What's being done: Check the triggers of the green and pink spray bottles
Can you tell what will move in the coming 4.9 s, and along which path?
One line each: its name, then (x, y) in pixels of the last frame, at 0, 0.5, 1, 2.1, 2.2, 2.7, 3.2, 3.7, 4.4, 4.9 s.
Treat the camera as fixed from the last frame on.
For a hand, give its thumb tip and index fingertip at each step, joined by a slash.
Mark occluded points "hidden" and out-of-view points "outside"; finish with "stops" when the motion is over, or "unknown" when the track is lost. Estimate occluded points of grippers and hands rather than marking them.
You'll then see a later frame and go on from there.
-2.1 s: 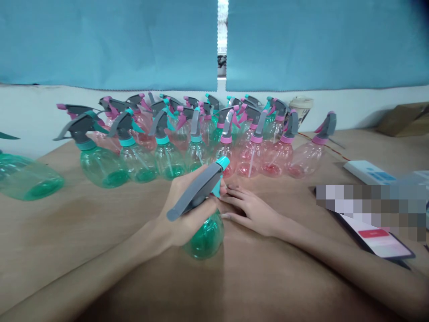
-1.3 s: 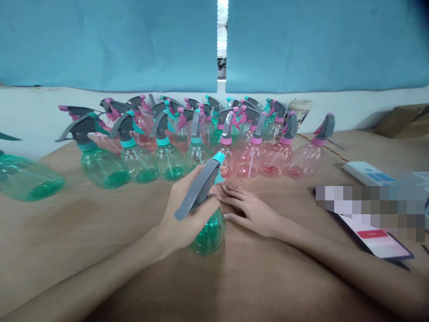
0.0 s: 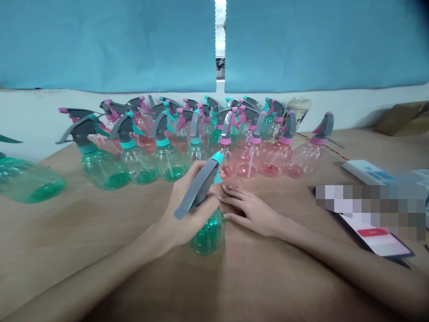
green spray bottle with grey head: (206, 224) hidden hidden (207, 220) (206, 219) (201, 218) (120, 218) (44, 218) (77, 181) (68, 183)
green spray bottle with grey head: (103, 166) (103, 166) (103, 166) (103, 166) (103, 166) (103, 166) (103, 166) (106, 180) (111, 177) (111, 187)
right hand: (225, 220)/(219, 199) (225, 220)/(219, 198) (225, 220)/(218, 198) (236, 229)/(225, 204) (238, 239)/(226, 204) (204, 264)/(203, 204) outside/(104, 250) (66, 181)/(99, 159) (77, 175)/(102, 176) (67, 187)/(104, 178)

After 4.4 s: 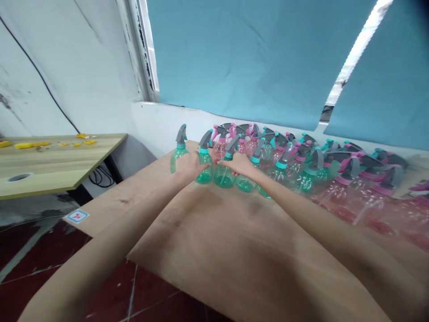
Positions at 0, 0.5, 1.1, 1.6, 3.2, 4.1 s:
green spray bottle with grey head: (225, 171) (226, 178) (242, 201) (270, 232) (377, 254) (376, 257)
left hand: (211, 165)/(199, 160) (202, 177)/(195, 167) (215, 298)/(212, 246) (217, 269)/(213, 232) outside/(428, 218) (428, 230)/(423, 235)
right hand: (218, 163)/(228, 169) (219, 170)/(231, 171) (237, 195)/(253, 190) (274, 235)/(274, 215) (351, 237)/(336, 223) (355, 247)/(336, 223)

